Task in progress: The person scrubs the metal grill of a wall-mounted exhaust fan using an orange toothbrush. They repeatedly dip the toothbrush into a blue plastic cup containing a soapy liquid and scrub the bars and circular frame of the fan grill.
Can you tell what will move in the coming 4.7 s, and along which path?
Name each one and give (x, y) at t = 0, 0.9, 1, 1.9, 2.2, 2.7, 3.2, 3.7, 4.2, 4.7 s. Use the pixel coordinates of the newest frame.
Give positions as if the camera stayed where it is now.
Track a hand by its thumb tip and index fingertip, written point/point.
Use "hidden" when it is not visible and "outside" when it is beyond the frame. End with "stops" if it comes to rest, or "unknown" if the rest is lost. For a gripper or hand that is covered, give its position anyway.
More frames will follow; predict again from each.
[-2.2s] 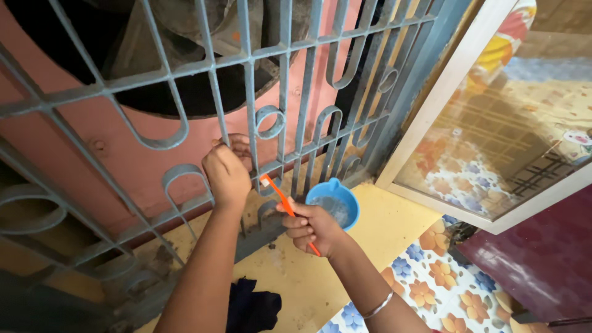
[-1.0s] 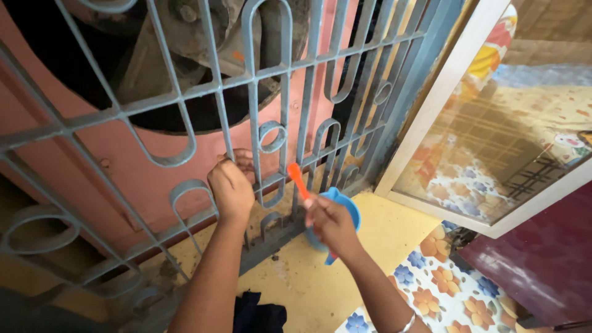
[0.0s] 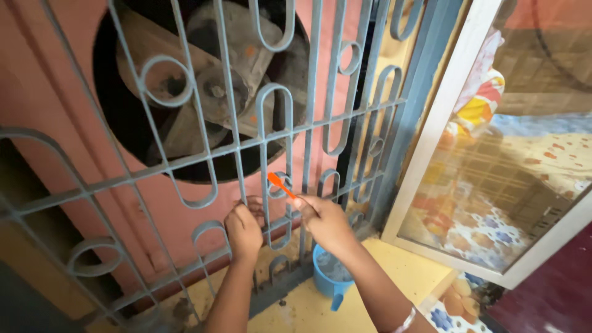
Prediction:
orange toothbrush: (298, 200) (293, 166) (309, 162) (291, 127) (316, 123) (309, 165) (309, 113) (299, 153) (301, 148) (301, 126)
left hand: (239, 202)/(262, 203) (209, 120)/(171, 75) (207, 133)/(191, 85) (206, 112)/(201, 110) stops
right hand: (301, 200)/(296, 199) (293, 147)/(286, 161) (296, 146)/(289, 164) (300, 116)/(288, 121) (315, 112)/(326, 135) (316, 145)/(302, 155) (302, 114)/(301, 105) (301, 149)/(299, 144) (301, 150)/(297, 146) (298, 131)/(299, 115)

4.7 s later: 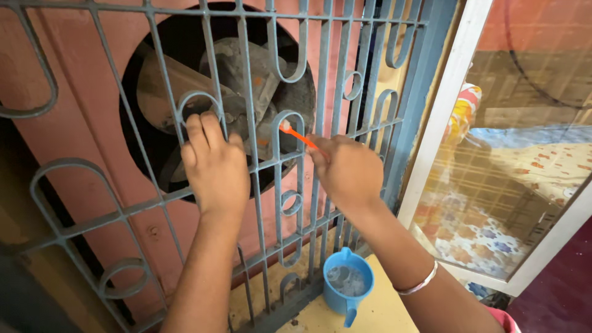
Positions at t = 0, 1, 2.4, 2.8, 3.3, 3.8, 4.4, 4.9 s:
orange toothbrush: (316, 149) (321, 160) (338, 178) (301, 165) (294, 187) (295, 182) (288, 190) (303, 180)
right hand: (313, 153)/(313, 139) (330, 166)/(334, 163) (347, 178)/(343, 191) (309, 177)/(311, 175) (286, 178)/(293, 191) (302, 180)/(303, 193) (301, 188)/(301, 204) (301, 183)/(307, 213)

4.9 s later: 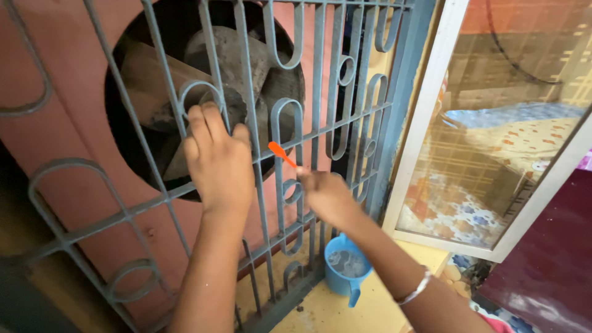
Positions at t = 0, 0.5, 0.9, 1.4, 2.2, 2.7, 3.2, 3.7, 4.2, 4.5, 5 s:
orange toothbrush: (300, 169) (289, 185) (298, 185) (299, 187) (356, 225) (382, 243) (386, 244) (375, 177) (361, 165) (362, 159) (361, 174)
left hand: (235, 140)/(234, 136) (237, 141)/(235, 139) (239, 145)/(238, 137) (235, 138)/(230, 130) (231, 152)/(222, 146) (207, 160)/(202, 157) (207, 164)/(208, 161) (229, 153)/(228, 149) (227, 154)/(220, 148) (231, 155)/(225, 148) (232, 158)/(229, 151)
right hand: (299, 173)/(306, 202) (297, 184)/(299, 200) (295, 186)/(298, 198) (305, 193)/(305, 205) (360, 259)/(361, 257) (395, 244)/(381, 239) (400, 245)/(389, 239) (385, 177)/(370, 181) (368, 167)/(356, 160) (371, 168)/(359, 160) (370, 176)/(356, 178)

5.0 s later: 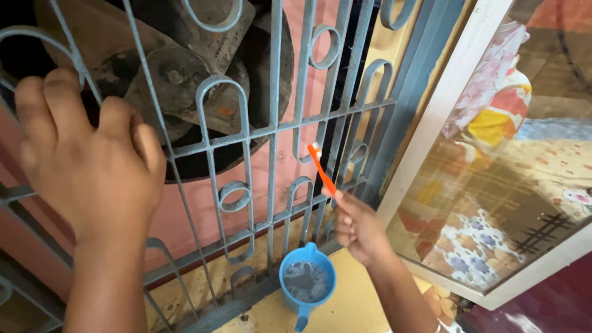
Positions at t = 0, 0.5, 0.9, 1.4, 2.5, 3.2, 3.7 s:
orange toothbrush: (331, 188) (336, 182) (323, 178) (322, 173) (320, 185) (322, 160) (323, 186)
left hand: (125, 146)/(120, 137) (122, 146)/(116, 139) (117, 148)/(115, 138) (119, 147)/(112, 137) (128, 151)/(119, 137) (141, 136)/(127, 131) (135, 141)/(123, 133)
right hand: (341, 193)/(326, 192) (342, 191)/(341, 207) (331, 188)/(343, 209) (332, 187)/(342, 212) (322, 186)/(330, 192) (334, 172)/(340, 181) (324, 192)/(333, 195)

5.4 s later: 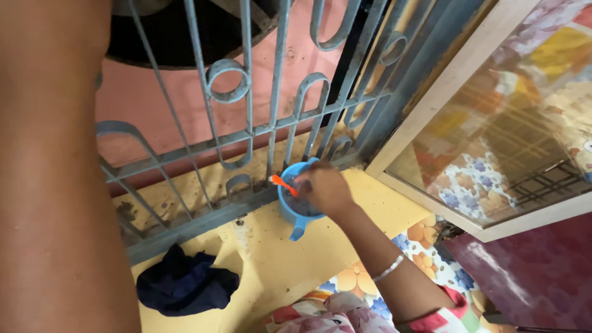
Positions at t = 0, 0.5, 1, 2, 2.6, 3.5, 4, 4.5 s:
orange toothbrush: (294, 191) (325, 162) (384, 148) (336, 105) (346, 118) (352, 123) (343, 114) (360, 107)
right hand: (303, 190)/(299, 183) (329, 160)/(329, 158) (391, 144)/(385, 144) (336, 75)/(331, 85) (341, 82)/(345, 89) (335, 77)/(348, 87) (345, 79)/(352, 88) (363, 58)/(355, 78)

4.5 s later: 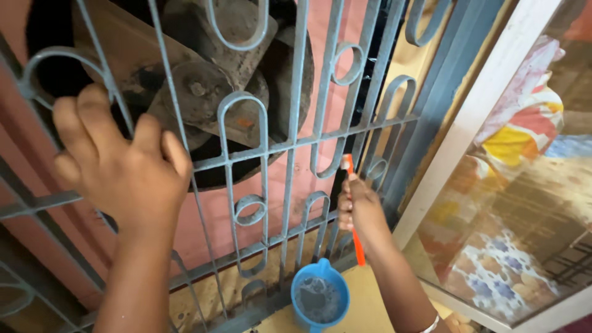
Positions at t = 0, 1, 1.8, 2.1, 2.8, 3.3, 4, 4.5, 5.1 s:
orange toothbrush: (354, 209) (354, 210) (360, 204) (357, 203) (355, 204) (362, 196) (355, 211) (359, 201) (357, 194)
left hand: (150, 150)/(145, 138) (150, 152)/(146, 141) (148, 152)/(143, 141) (150, 155)/(148, 142) (158, 154)/(151, 139) (159, 150)/(153, 138) stops
right hand: (351, 173)/(347, 188) (346, 170)/(345, 185) (345, 166)/(346, 179) (344, 169)/(345, 181) (346, 171)/(348, 180) (348, 163)/(349, 176) (346, 174)/(344, 188) (348, 171)/(346, 177) (349, 166)/(348, 182)

